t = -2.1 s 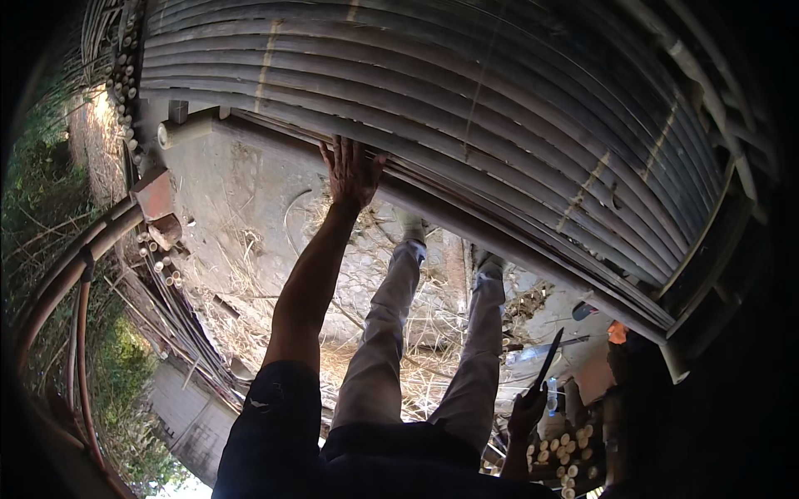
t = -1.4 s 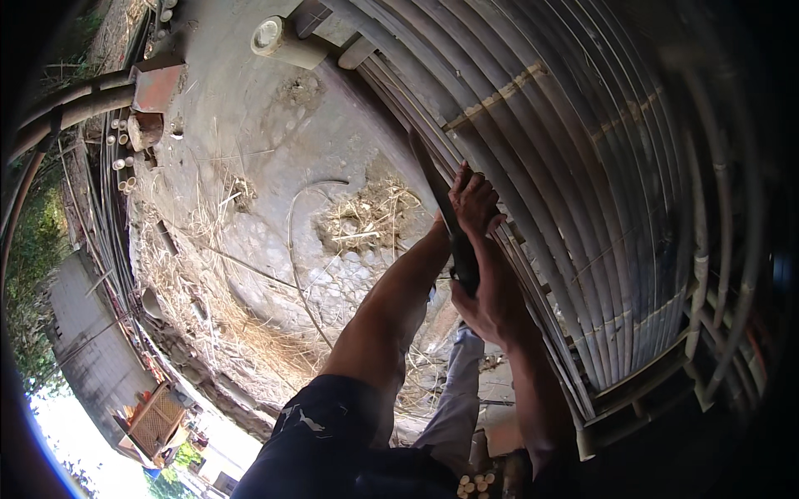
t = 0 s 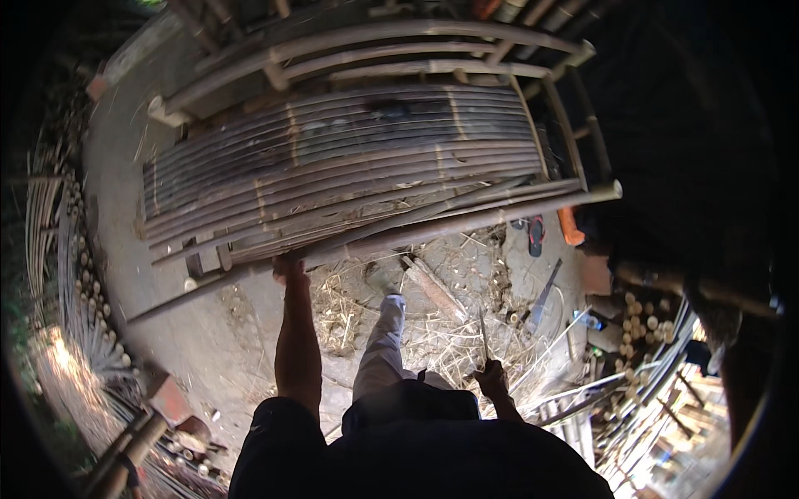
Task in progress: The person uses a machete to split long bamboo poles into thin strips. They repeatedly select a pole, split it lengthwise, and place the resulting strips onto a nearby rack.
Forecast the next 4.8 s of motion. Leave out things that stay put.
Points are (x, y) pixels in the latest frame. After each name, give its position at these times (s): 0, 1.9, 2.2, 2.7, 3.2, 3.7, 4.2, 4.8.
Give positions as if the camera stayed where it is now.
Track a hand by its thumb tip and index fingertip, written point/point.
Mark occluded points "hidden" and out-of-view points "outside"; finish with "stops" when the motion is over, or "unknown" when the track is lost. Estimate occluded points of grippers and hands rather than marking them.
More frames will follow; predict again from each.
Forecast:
machete: (484, 346) outside outside outside hidden hidden hidden outside
long bamboo strip: (331, 247) outside outside outside outside outside outside outside
right hand: (475, 372)/(489, 365) outside outside outside unknown

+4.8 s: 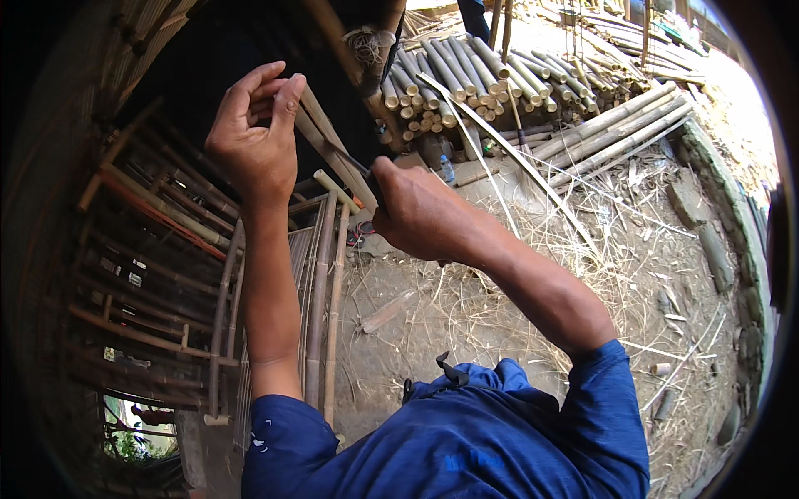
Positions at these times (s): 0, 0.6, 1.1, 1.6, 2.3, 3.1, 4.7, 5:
machete: (360, 168) (371, 189) (386, 222) (408, 252) (417, 282) (414, 302) (369, 267) (291, 167)
long bamboo strip: (337, 147) (347, 150) (357, 169) (328, 164) (370, 221) (346, 230) (244, 173) (267, 170)
long bamboo strip: (322, 152) (314, 149) (316, 173) (266, 200) (353, 204) (327, 242) (220, 259) (222, 236)
left hand: (292, 82)/(278, 65) (292, 79)/(283, 77) (323, 91)/(300, 98) (230, 53)/(202, 70) (379, 234)/(375, 235) (356, 232)/(348, 240) (192, 137)/(184, 152) (207, 118)/(205, 129)
right hand: (387, 210)/(392, 192) (397, 219)/(404, 212) (409, 240)/(409, 240) (423, 282)/(426, 278) (428, 311)/(432, 306) (436, 319)/(442, 319) (376, 278)/(370, 262) (281, 213)/(289, 198)

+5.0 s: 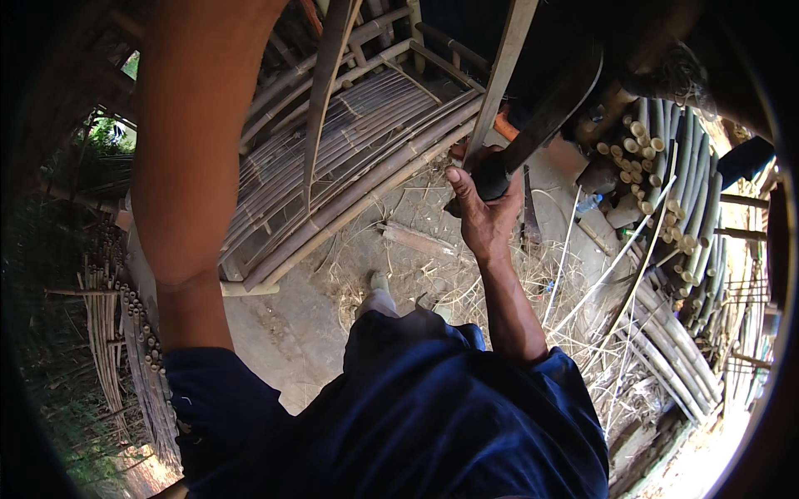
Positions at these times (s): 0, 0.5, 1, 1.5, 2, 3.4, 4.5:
machete: (537, 131) (509, 126) (443, 112) (446, 179) (428, 206) (654, 173) (500, 139)
long bamboo strip: (499, 81) (467, 130) (417, 116) (415, 176) (451, 197) (424, 224) (395, 196)
long bamboo strip: (327, 69) (387, 7) (312, 154) stops
right hand: (451, 173)/(482, 157) (469, 120)/(471, 128) (404, 130)/(427, 126) (447, 202)/(461, 207) (433, 231)/(451, 234) (648, 174)/(641, 196) (495, 163)/(501, 186)

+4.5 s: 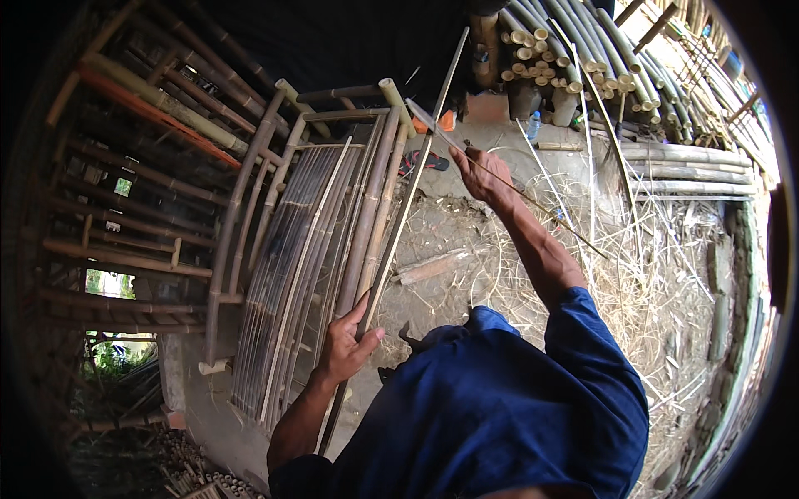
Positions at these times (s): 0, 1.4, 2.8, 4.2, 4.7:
machete: (441, 133) (359, 249) (473, 51) (398, 153) (536, 55)
long bamboo strip: (397, 237) (360, 251) (401, 229) (378, 264) (434, 238)
left hand: (380, 329)/(369, 292) (375, 260)/(368, 241) (354, 448)/(349, 421) (371, 384)/(362, 342) (348, 456)/(345, 432)
right hand: (451, 154)/(469, 168) (378, 265)/(398, 250) (481, 63)/(498, 82) (423, 155)/(443, 154) (529, 54)/(540, 77)

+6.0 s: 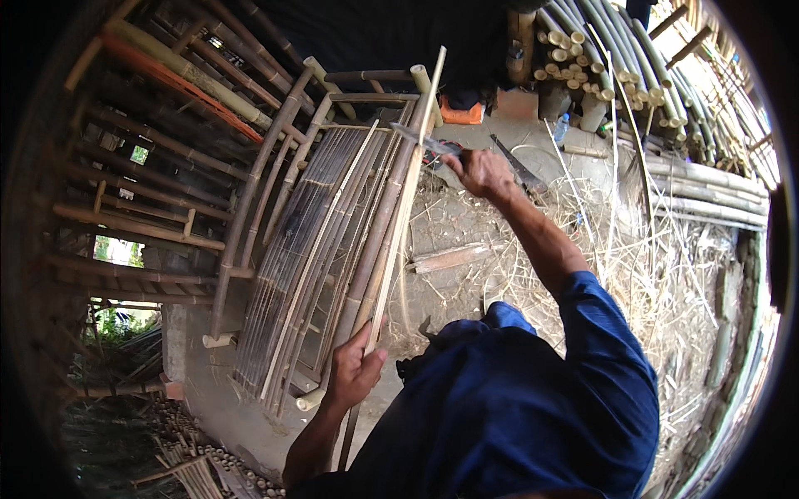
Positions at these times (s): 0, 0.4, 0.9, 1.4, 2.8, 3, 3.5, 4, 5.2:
machete: (431, 145) (417, 163) (456, 129) (578, 75) (388, 257) (415, 202) (445, 136) (561, 63) (416, 175)
long bamboo strip: (395, 249) (393, 246) (411, 249) (394, 286) (391, 246) (394, 257) (406, 246) (447, 235) (392, 258)
left hand: (380, 349)/(379, 316) (376, 311)/(393, 315) (377, 344)/(380, 358) (328, 399)/(335, 409) (408, 262)/(406, 242) (408, 286)/(407, 262) (394, 349)/(395, 316) (349, 432)/(351, 408) (392, 311)/(386, 274)
right hand: (431, 181)/(452, 179) (433, 172)/(459, 171) (467, 143)/(491, 152) (569, 83)/(570, 107) (417, 255)/(437, 248) (430, 224)/(449, 227) (461, 157)/(478, 168) (561, 59)/(573, 82) (432, 197)/(450, 203)

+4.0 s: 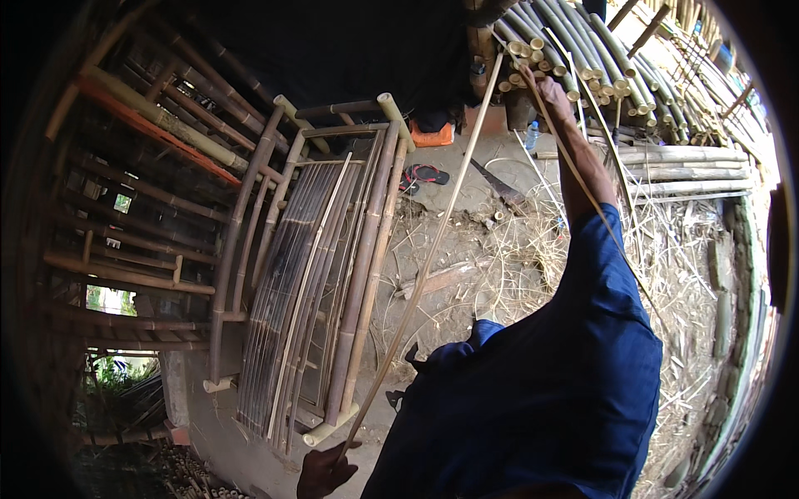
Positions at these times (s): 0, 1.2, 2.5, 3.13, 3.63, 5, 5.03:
machete: (527, 72) (391, 206) (502, 87) (410, 179) (370, 274) (374, 265) (378, 246)
long bamboo strip: (428, 262) (376, 292) (361, 254) (377, 280) (368, 297) (369, 291) (369, 289)
left hand: (355, 462)/(354, 439) (382, 343)/(371, 308) (339, 387)/(347, 372) (376, 333)/(376, 299) (371, 375)/(371, 341) (387, 295)/(382, 273) (385, 300)/(379, 275)
right hand: (526, 68)/(540, 89) (409, 227)/(428, 229) (491, 80)/(499, 106) (411, 211)/(433, 217) (401, 263)/(413, 237) (397, 266)/(418, 260) (401, 253)/(422, 249)

